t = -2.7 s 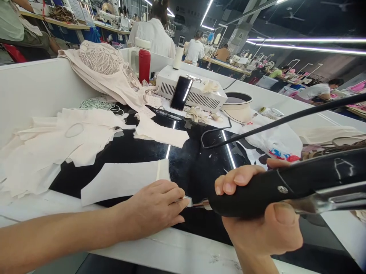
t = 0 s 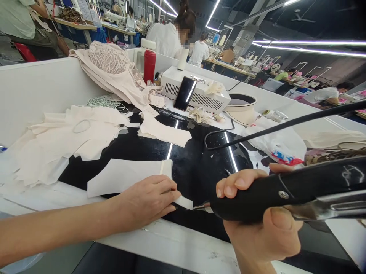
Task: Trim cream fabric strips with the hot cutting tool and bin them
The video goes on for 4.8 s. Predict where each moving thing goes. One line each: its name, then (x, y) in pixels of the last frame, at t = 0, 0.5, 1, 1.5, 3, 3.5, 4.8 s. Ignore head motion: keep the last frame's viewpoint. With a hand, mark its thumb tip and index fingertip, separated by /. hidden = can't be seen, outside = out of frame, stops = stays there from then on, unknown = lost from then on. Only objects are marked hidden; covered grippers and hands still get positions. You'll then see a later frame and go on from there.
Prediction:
black hot cutting tool: (295, 194) (291, 194) (275, 170) (265, 167) (281, 191) (290, 165) (281, 162)
cream fabric piece: (132, 174) (132, 175) (133, 176) (133, 176) (132, 175) (160, 176) (146, 203)
left hand: (176, 206)/(180, 197) (170, 203)/(177, 203) (169, 201)/(178, 203) (169, 202)/(177, 203) (168, 200)/(178, 203) (159, 186)/(166, 188) (171, 207)/(185, 190)
right hand: (273, 201)/(275, 170) (268, 199)/(272, 169) (253, 173)/(259, 153) (240, 169)/(252, 152) (263, 194)/(269, 166) (257, 167)/(268, 151) (244, 168)/(249, 149)

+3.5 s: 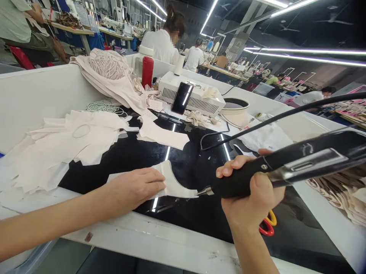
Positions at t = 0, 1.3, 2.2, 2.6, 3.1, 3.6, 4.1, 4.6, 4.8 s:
black hot cutting tool: (280, 166) (272, 163) (274, 164) (267, 163) (263, 160) (262, 166) (270, 178) (270, 177) (266, 177)
cream fabric piece: (160, 179) (146, 206) (145, 208) (141, 208) (142, 209) stops
left hand: (159, 189)/(166, 191) (171, 210)/(184, 192) (169, 211)/(179, 195) (165, 211)/(178, 194) (167, 211)/(180, 195) (165, 210)/(180, 194) (167, 214)/(187, 193) stops
right hand: (251, 168)/(260, 153) (240, 170)/(244, 151) (239, 172)/(243, 153) (234, 170)/(238, 151) (228, 166)/(236, 151) (228, 175)/(234, 156) (230, 188)/(232, 162) (234, 188)/(234, 163) (227, 186)/(230, 161)

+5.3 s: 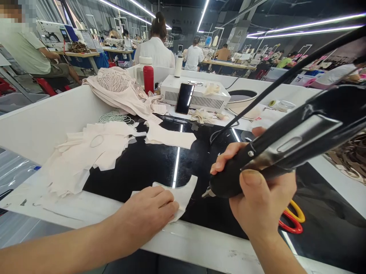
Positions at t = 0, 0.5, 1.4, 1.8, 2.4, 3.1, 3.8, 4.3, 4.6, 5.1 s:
black hot cutting tool: (283, 145) (281, 153) (286, 198) (288, 197) (258, 141) (265, 150) (272, 156) (269, 150) (267, 151) (273, 160)
cream fabric piece: (172, 196) (175, 193) (159, 206) (160, 208) (162, 209) (161, 208) (164, 211) (165, 208) (165, 209) (163, 206)
left hand: (171, 210)/(175, 211) (164, 192)/(175, 199) (170, 180)/(180, 183) (168, 183)/(180, 187) (169, 183)/(180, 187) (169, 184)/(178, 188) (173, 189)/(183, 193) (171, 193)/(181, 198) (170, 194)/(179, 199) (164, 191)/(176, 197)
right hand: (240, 164)/(252, 141) (231, 166)/(245, 147) (259, 193)/(259, 167) (272, 199)/(263, 166) (207, 137)/(219, 127) (214, 144)/(227, 133) (225, 152)/(238, 139) (219, 155)/(230, 142) (218, 154)/(229, 142) (223, 160)/(235, 146)

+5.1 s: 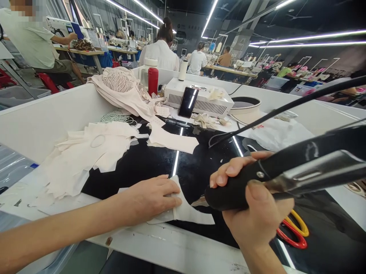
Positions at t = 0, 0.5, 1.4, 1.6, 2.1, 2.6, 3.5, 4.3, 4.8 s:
black hot cutting tool: (286, 172) (276, 177) (305, 184) (298, 179) (296, 163) (309, 153) stops
cream fabric piece: (166, 214) (150, 180) (155, 197) (155, 196) (175, 216) (166, 207) (173, 141) (172, 141) (174, 144)
left hand: (167, 198)/(180, 205) (179, 199)/(188, 205) (186, 216)/(199, 218) (187, 217)/(199, 218) (189, 203)/(187, 206) (191, 168)/(190, 171) (166, 127)/(163, 125) (112, 137)/(105, 142) (116, 139)/(114, 138)
right hand: (245, 175)/(255, 158) (243, 175)/(255, 161) (262, 184)/(270, 166) (251, 179)/(261, 163) (251, 177)/(271, 160) (186, 190)/(189, 174) (188, 132)/(191, 130) (177, 150)/(176, 149) (172, 160)/(170, 161)

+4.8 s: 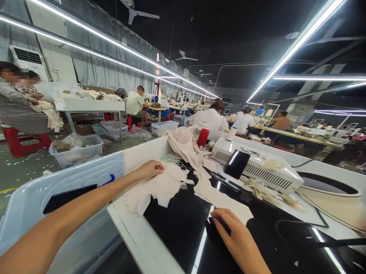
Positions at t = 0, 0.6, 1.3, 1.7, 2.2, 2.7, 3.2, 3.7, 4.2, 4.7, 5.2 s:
cream fabric piece: hidden hidden hidden hidden hidden (165, 184) (196, 212) (196, 224) (202, 214) (196, 225) (205, 230)
left hand: (166, 172)/(164, 171) (168, 174)/(169, 170) (167, 170)/(166, 167) (165, 171)/(163, 168) (174, 159)/(172, 155) (178, 176)/(175, 173) (216, 196)/(203, 199) (228, 215)/(204, 212) (228, 263)/(224, 256) outside outside
right hand: (215, 218)/(211, 218) (207, 222)/(202, 224) (208, 227)/(204, 229) (208, 228)/(203, 230) (208, 230)/(202, 232) (207, 233)/(200, 234) (214, 216)/(207, 198) (198, 240)/(200, 249) (231, 231)/(219, 227) (250, 250)/(229, 232) unknown

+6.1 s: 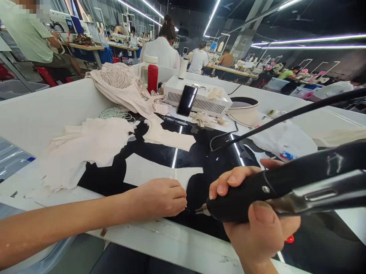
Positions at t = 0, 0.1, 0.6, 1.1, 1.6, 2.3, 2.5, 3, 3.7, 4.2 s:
black hot cutting tool: (289, 190) (286, 193) (269, 185) (266, 188) (259, 188) (259, 187) (259, 187) (262, 184) (258, 183) (260, 182)
left hand: (186, 204)/(178, 209) (186, 203)/(178, 209) (188, 205)/(183, 208) (183, 197)/(184, 204) (178, 200)/(185, 207) (178, 198)/(185, 208) (178, 198)/(186, 207) (177, 198)/(185, 207) (177, 198)/(185, 206) (173, 192)/(183, 198)
right hand: (256, 194)/(261, 164) (251, 199)/(261, 167) (239, 194)/(255, 164) (240, 198)/(259, 165) (240, 198)/(256, 163) (236, 194)/(255, 163) (235, 192)/(255, 163) (237, 189)/(257, 161) (232, 187)/(254, 161) (228, 186)/(247, 161)

